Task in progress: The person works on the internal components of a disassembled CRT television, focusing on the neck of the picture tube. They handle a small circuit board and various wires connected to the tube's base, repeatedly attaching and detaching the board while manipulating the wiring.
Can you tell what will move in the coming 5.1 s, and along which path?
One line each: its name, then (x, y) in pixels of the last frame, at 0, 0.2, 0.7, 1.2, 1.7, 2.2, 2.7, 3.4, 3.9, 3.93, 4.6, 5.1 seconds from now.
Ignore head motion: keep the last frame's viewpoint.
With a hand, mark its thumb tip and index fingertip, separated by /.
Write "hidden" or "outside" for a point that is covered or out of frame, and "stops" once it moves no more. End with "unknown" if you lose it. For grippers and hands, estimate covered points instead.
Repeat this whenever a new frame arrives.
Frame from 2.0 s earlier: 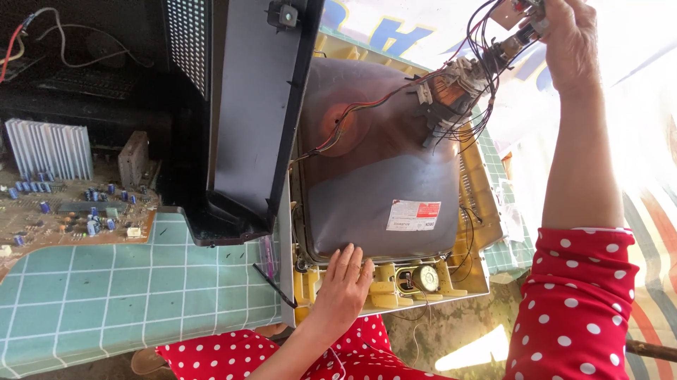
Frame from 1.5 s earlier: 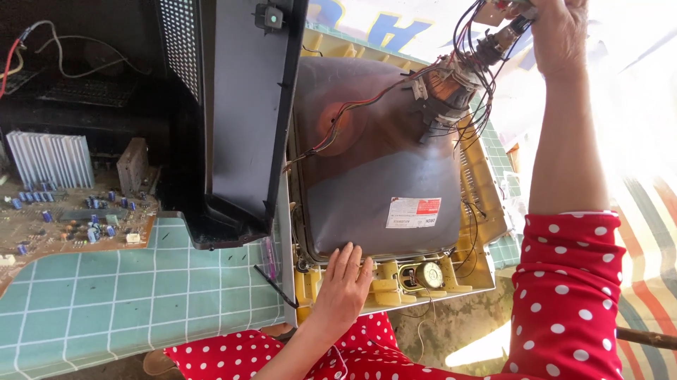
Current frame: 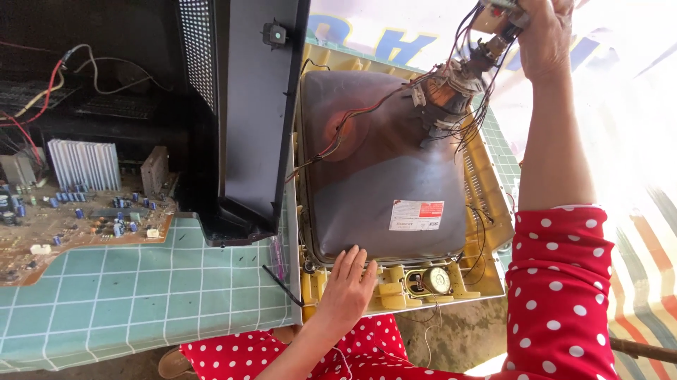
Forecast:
small green circuit board with socket and wires: (501, 11) (504, 8) (500, 6) (496, 6) (501, 3) (494, 4) (504, 3) (493, 6) (506, 1) (506, 1) (492, 5) outside
right hand: outside outside/(532, 4) (525, 1)/outside (524, 3)/outside outside outside outside (520, 3)/outside outside outside (523, 1)/outside outside

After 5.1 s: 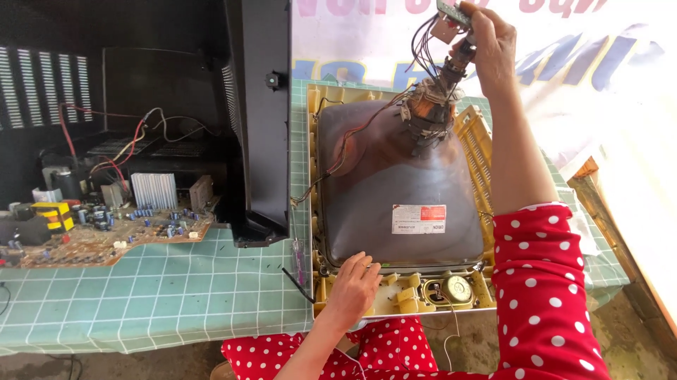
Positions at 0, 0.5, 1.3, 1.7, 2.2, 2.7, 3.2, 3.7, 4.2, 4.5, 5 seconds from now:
small green circuit board with socket and wires: (453, 19) (445, 25) (443, 31) (442, 37) (449, 26) (446, 20) (442, 17) (438, 23) (442, 18) (449, 15) (458, 19)
left hand: (378, 279)/(377, 265) (376, 279)/(376, 265) (375, 279)/(376, 267) (376, 280)/(377, 267) (389, 282)/(391, 267) (391, 284)/(390, 270) (389, 283)/(388, 269) (388, 283)/(387, 269) (389, 282)/(386, 268) (388, 282)/(386, 268) (391, 283)/(393, 272)
right hand: (477, 18)/(460, 4) (464, 23)/(464, 11) (449, 28)/(468, 22) (433, 42)/(468, 25) (465, 13)/(468, 27) (460, 8)/(464, 23) (454, 10)/(456, 6) (449, 18)/(448, 6) (454, 14)/(453, 0) (459, 8)/(462, 11) (443, 32)/outside

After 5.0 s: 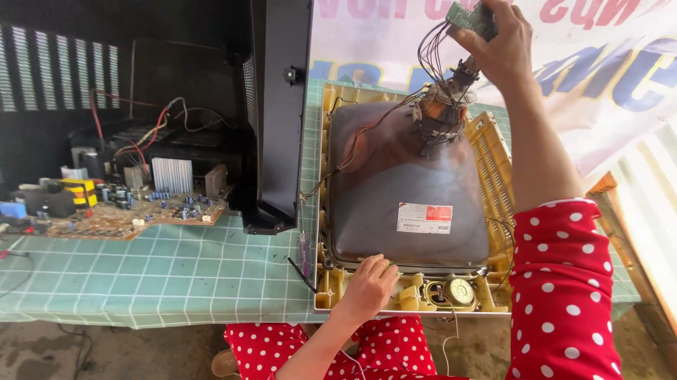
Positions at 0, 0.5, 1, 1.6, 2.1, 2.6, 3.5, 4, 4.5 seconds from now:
small green circuit board with socket and wires: (469, 20) (509, 198) (496, 299) (481, 307) (438, 278) (448, 243) (489, 27) (475, 29) (470, 26)
left hand: (394, 279)/(395, 268) (389, 271)/(387, 264) (388, 265)/(387, 256) (392, 271)/(393, 251) (429, 299)/(430, 272) (441, 255)/(435, 228) (470, 32)/(483, 14) (458, 34)/(474, 21) (456, 34)/(477, 21)
right hand: (453, 33)/outside (491, 226)/(513, 155) (498, 326)/(487, 268) (476, 328)/(474, 277) (428, 300)/(437, 246) (443, 267)/(447, 207) (450, 199)/(461, 180) (446, 199)/(458, 180) (443, 200)/(455, 182)

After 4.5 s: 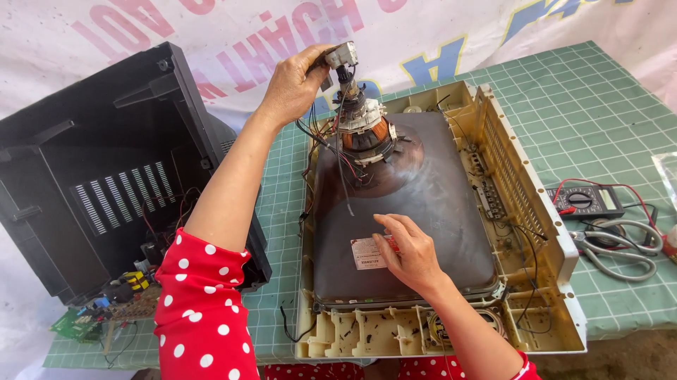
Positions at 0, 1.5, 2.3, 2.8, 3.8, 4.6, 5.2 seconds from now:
small green circuit board with socket and wires: (335, 56) (340, 55) (345, 59) (349, 60) (337, 53) (339, 50) (341, 48)
left hand: (327, 70)/(339, 48) (331, 72)/(346, 41) (339, 55)/(343, 43) (348, 61)/(347, 45) (331, 56)/(338, 40) (333, 49)/(339, 34) (335, 51)/(343, 31)
right hand: (378, 237)/(378, 217) (375, 240)/(373, 224) (373, 241)/(372, 226) (372, 240)/(370, 227) (339, 280)/(335, 276) stops

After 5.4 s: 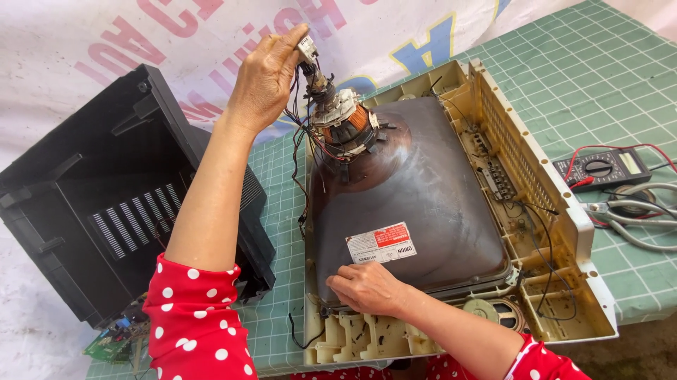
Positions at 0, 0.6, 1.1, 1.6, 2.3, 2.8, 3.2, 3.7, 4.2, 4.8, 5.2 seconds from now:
left hand: (297, 51)/(304, 26) (304, 43)/(303, 32) (307, 48)/(303, 32) (309, 55)/(310, 36) (301, 51)/(294, 35) (310, 46)/(301, 50) (310, 48)/(305, 41) (301, 48)/(298, 38) (305, 50)/(306, 45) (303, 51)/(301, 38) (302, 58)/(301, 35)

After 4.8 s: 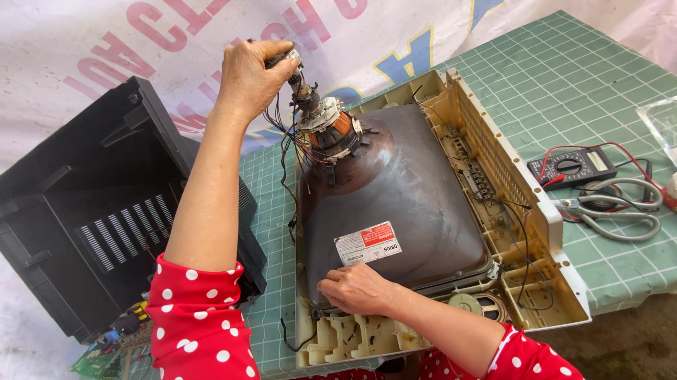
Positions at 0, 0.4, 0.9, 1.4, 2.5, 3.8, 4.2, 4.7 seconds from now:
small green circuit board with socket and wires: (285, 56) (284, 56) (282, 57) (287, 52) (303, 53) (279, 57) (279, 64) (280, 70)
left hand: (294, 59)/(292, 46) (293, 65)/(291, 44) (287, 67)/(293, 47) (294, 57)/(290, 53) (272, 71)/(285, 50) (276, 78)/(271, 38) (287, 71)/(284, 53) (294, 48)/(293, 61)

